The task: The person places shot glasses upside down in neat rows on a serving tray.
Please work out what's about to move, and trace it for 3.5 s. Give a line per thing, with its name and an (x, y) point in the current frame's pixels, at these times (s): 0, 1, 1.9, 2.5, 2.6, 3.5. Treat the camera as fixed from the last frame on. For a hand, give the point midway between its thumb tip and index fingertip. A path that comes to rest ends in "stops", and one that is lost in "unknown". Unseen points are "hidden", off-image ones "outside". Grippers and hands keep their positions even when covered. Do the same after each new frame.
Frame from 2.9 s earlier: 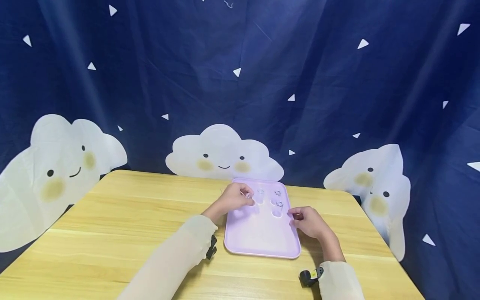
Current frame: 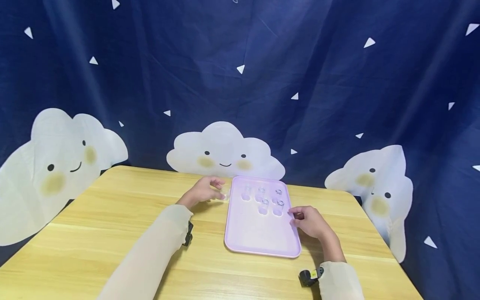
clear shot glass: (225, 193) (225, 192) (223, 190) (226, 195) (227, 196) (242, 201)
left hand: (223, 192) (226, 195) (226, 190) (231, 199) (232, 200) (243, 197)

